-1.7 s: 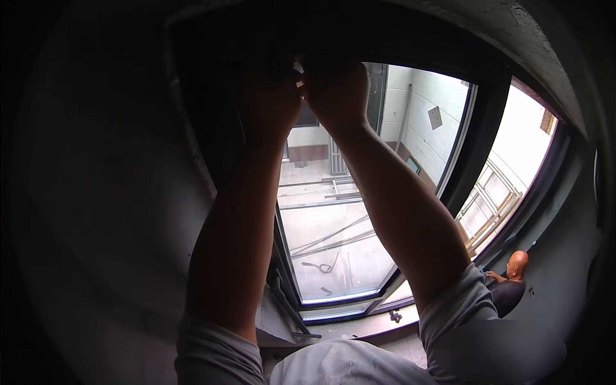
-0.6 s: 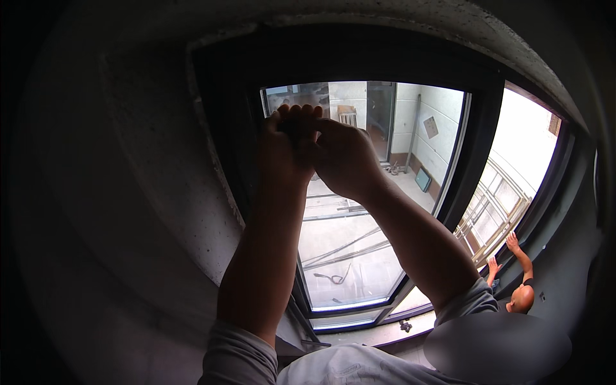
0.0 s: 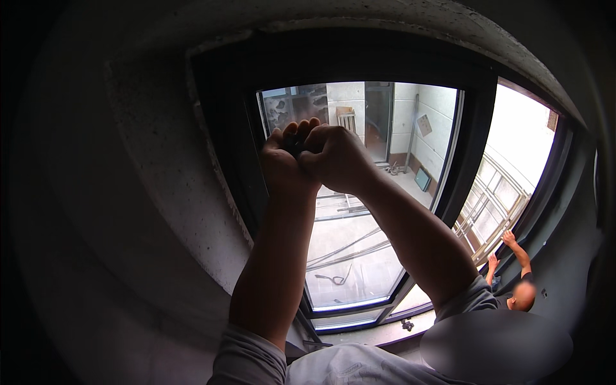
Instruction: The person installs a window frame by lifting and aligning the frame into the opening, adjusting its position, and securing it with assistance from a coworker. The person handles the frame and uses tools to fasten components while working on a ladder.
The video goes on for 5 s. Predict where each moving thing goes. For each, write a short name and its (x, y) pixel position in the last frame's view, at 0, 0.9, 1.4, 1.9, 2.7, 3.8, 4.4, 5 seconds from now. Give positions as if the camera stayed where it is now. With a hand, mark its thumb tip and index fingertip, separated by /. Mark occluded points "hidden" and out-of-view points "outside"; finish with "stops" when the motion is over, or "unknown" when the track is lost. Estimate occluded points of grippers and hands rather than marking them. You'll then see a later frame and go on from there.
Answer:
small black plastic shims: (294, 144) (302, 161) hidden hidden hidden hidden hidden hidden
flat black spacer: hidden (303, 123) (296, 94) (294, 83) hidden hidden hidden hidden
left hand: (282, 132)/(296, 125) (276, 135)/(290, 136) (295, 104)/(295, 99) (292, 86)/(294, 96) (297, 90)/(297, 104) (292, 92)/(291, 99) stops
right hand: (311, 155)/(308, 155) (303, 139)/(309, 134) (302, 89)/(300, 102) (302, 85)/(303, 93) (307, 88)/(310, 95) (297, 88)/(300, 92) stops

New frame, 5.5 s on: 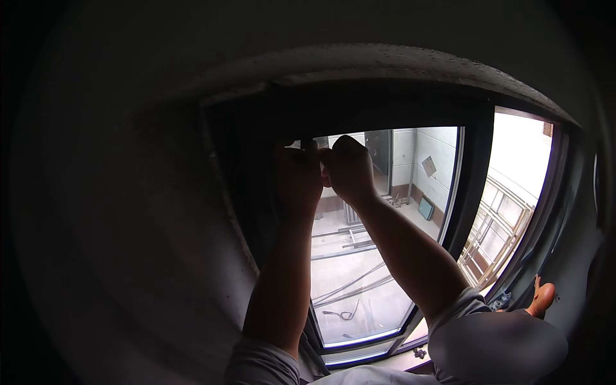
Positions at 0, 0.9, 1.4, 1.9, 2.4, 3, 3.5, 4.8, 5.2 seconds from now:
small black plastic shims: (310, 146) (336, 343) (350, 372) (387, 376) (427, 358) hidden hidden hidden hidden
left hand: (313, 145)/(303, 151) (332, 320)/(345, 332) (353, 354)/(362, 366) (353, 356)/(352, 366) (338, 370)/(334, 376) (337, 369)/(333, 373) (341, 352)/(337, 347) outside outside
right hand: (316, 152)/(325, 160) (347, 331)/(343, 333) (347, 383)/(348, 372) (383, 374)/(383, 376) (430, 361)/(426, 369) outside (417, 330)/(416, 331) (351, 382)/outside outside

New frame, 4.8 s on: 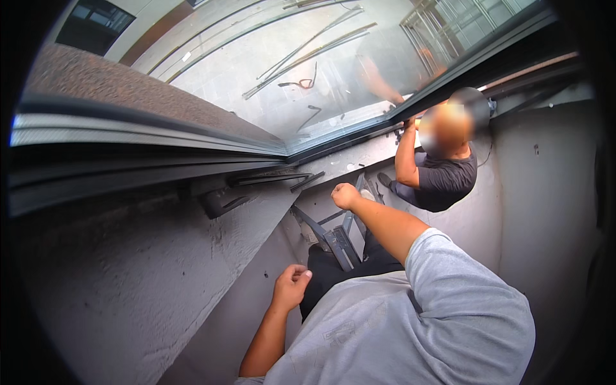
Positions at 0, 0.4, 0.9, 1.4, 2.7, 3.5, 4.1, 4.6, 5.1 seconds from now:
short black glazing bead: (308, 181) (308, 181) (307, 182) (311, 184) (365, 160) hidden hidden hidden hidden
left hand: (309, 273)/(305, 270) (304, 284)/(300, 282) (303, 302)/(291, 288) (314, 308)/(294, 286) (323, 175)/(337, 155) unknown
right hand: (331, 194)/(332, 196) (301, 206)/(303, 207) (284, 204)/(281, 202) (301, 187)/(304, 188) (466, 175)/(473, 180) unknown

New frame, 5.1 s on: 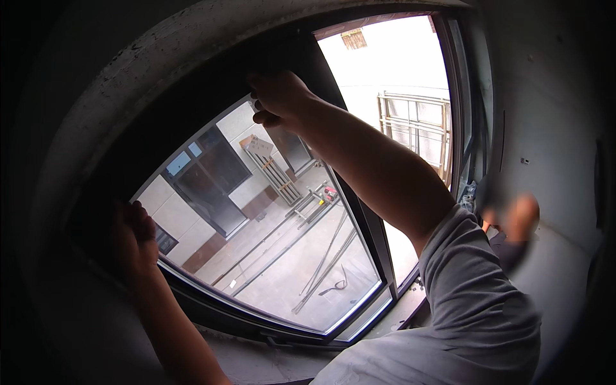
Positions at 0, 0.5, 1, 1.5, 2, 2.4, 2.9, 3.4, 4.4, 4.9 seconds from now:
short black glazing bead: (183, 130) (188, 151) stops
long black glazing bead: (311, 347) (311, 347) (311, 347) (311, 347) (311, 349) (356, 350) (372, 270) (338, 164) (334, 163) (339, 167)
left hand: (118, 204)/(127, 199) (169, 266)/(183, 275) outside outside outside outside outside (329, 369)/(327, 369) (324, 366)/(320, 364) (336, 206)/(334, 195)
right hand: (250, 78)/(253, 97) (294, 126)/(302, 141) (380, 323)/(384, 326) (311, 342)/(302, 336) (321, 347)/(320, 343) (360, 354)/(359, 348) (367, 264)/(371, 255) (305, 121)/(311, 102) (307, 132)/(336, 102) (317, 164)/(353, 136)

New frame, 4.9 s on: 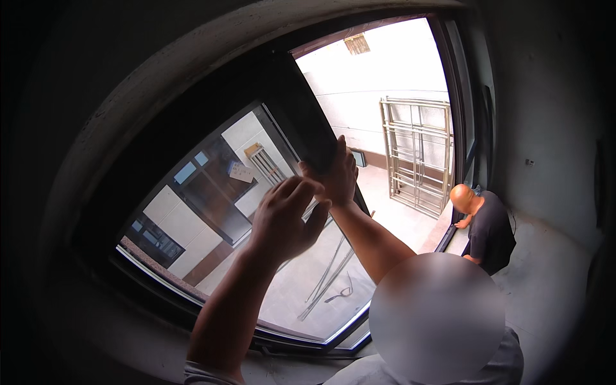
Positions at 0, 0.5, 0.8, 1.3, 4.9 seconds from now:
long black glazing bead: (332, 168) (330, 168) (333, 176) (348, 213) (334, 269)
left hand: (326, 206)/(322, 194) (336, 155)/(325, 128) (337, 152)/(323, 126) (332, 133)/(320, 104) unknown
right hand: (309, 165)/(346, 137) (311, 187)/(346, 164) (318, 195)/(349, 171) (348, 243)/(374, 225) (392, 306)/(390, 308)

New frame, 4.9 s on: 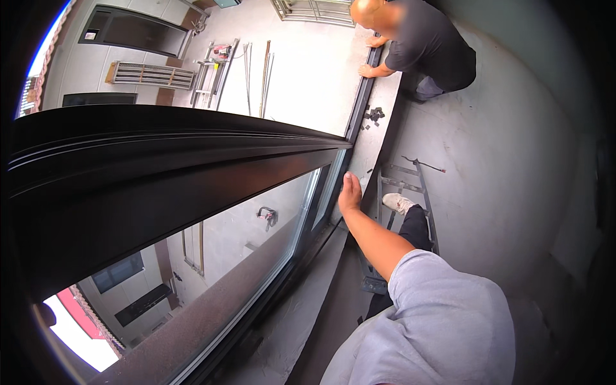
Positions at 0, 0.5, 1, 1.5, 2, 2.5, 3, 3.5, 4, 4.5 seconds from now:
long black glazing bead: (250, 159) (289, 157) (297, 150) (122, 270) hidden hidden hidden hidden hidden hidden
long black glazing bead: (303, 265) (303, 265) (303, 265) (303, 265) (303, 265) (307, 259) (323, 258) (288, 282) (203, 299) (190, 301)
right hand: (346, 174)/(345, 173) (327, 159)/(326, 140) (334, 146)/(330, 140) (367, 207)/(372, 209) (386, 189)/(391, 189) (412, 188)/(414, 187) (408, 203)/(414, 200) (325, 290)/(315, 276) (257, 295)/(252, 279) (245, 298)/(247, 283)

